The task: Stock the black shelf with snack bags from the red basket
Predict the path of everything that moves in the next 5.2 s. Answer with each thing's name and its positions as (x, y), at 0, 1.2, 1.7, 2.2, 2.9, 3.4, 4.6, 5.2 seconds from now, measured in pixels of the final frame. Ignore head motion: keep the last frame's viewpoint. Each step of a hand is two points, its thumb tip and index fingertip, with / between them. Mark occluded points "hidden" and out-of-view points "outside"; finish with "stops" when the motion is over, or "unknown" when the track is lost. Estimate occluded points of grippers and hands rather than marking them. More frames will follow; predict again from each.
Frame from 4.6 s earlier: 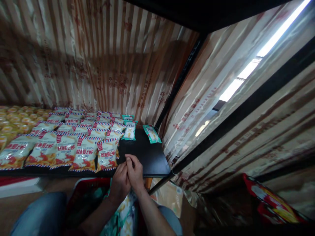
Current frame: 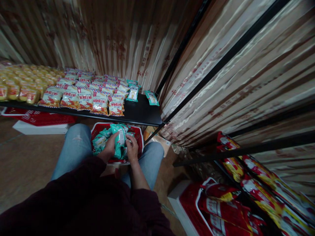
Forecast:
teal and white snack bag: (120, 141) (126, 137) (135, 132) (138, 125) (139, 107) (138, 102) (135, 98) (134, 98)
left hand: (120, 132)/(122, 133) (122, 133)/(125, 131) (129, 134)/(130, 128) (132, 132)/(134, 124) (134, 114)/(135, 109) (135, 109)/(136, 104) (135, 105)/(134, 100) (134, 106)/(135, 98)
right hand: (128, 140)/(126, 137) (130, 139)/(133, 134) (136, 137)/(139, 131) (141, 131)/(142, 127) (141, 110)/(141, 108) (140, 104)/(141, 103) (137, 101)/(139, 99) (139, 91)/(140, 91)

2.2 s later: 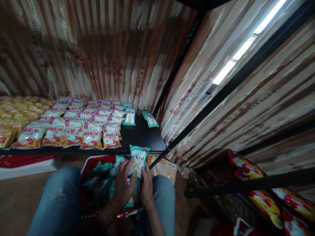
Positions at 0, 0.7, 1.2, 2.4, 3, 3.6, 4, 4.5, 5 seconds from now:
teal and white snack bag: (138, 161) (136, 135) (135, 128) (131, 123) (131, 123) stops
left hand: (132, 173)/(133, 160) (131, 146)/(132, 138) (132, 138)/(132, 131) (132, 131)/(131, 125) (131, 133)/(132, 123) (132, 133)/(131, 124) (130, 132)/(131, 124) stops
right hand: (142, 169)/(143, 160) (139, 139)/(139, 135) (138, 131)/(138, 128) (134, 126)/(135, 123) (135, 115)/(136, 114) (135, 112)/(135, 111) (135, 112)/(134, 111) (136, 116)/(137, 115) (134, 118)/(133, 117)

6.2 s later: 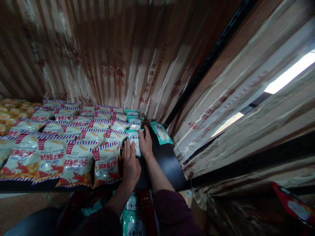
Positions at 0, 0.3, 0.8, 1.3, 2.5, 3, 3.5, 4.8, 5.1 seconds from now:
teal and white snack bag: (134, 227) (134, 227) (134, 227) (134, 227) (134, 227) (134, 227) (134, 227) (134, 227) (113, 221)
left hand: (132, 158)/(133, 142) (132, 158)/(133, 142) (131, 158)/(132, 143) (131, 157)/(132, 142) (132, 158)/(133, 142) (133, 157)/(133, 141) (133, 157)/(137, 143) outside outside/(103, 217)
right hand: (142, 130)/(143, 125) (138, 122)/(136, 118) (125, 116)/(125, 119) (124, 116)/(123, 119) (148, 120)/(144, 119) unknown

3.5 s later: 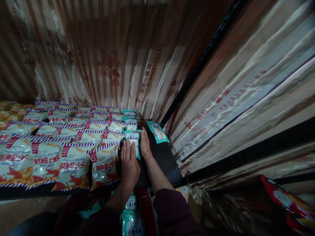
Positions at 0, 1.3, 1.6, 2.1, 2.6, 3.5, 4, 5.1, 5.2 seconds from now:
teal and white snack bag: (132, 144) (129, 137) stops
teal and white snack bag: (133, 226) (133, 226) outside (119, 228) outside outside outside outside outside
left hand: (131, 158)/(135, 143) outside outside/(102, 219) (112, 216)/(111, 207) (117, 217)/(113, 210) outside outside/(104, 235) outside outside/(113, 235)
right hand: (143, 132)/(142, 127) outside/(124, 226) (123, 229)/(124, 211) (122, 215)/(122, 204) (125, 223)/(125, 211) outside/(119, 233) outside/(123, 231) outside outside

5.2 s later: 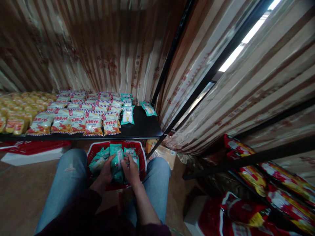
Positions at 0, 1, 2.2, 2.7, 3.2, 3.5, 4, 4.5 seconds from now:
teal and white snack bag: (117, 161) (127, 153) (132, 121) (130, 120) stops
left hand: (117, 155)/(120, 153) (125, 160)/(124, 148) (128, 129)/(128, 119) (128, 127)/(127, 117) (129, 126)/(126, 117) (129, 127)/(127, 117) (129, 128)/(129, 118) (130, 130)/(131, 121)

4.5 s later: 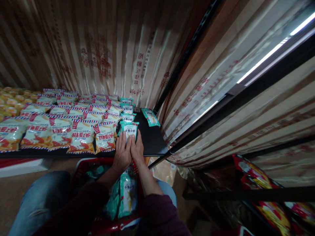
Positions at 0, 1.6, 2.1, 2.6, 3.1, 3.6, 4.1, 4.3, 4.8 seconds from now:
teal and white snack bag: hidden hidden (105, 180) (102, 198) (103, 189) (104, 184) (107, 184) (112, 180) (117, 177)
left hand: (129, 148)/(132, 136) (125, 168)/(130, 155) (107, 199)/(114, 184) (96, 199)/(98, 182) (98, 193)/(101, 181) (102, 181)/(101, 173) (107, 174)/(107, 172) (107, 175)/(111, 173) (111, 187)/(109, 173)
right hand: (134, 135)/(138, 130) (140, 150)/(140, 144) (110, 184)/(106, 189) (109, 191)/(107, 190) (109, 190)/(107, 185) (107, 190)/(112, 174) (104, 194)/(113, 174) (113, 186)/(118, 172) (125, 181)/(124, 181)

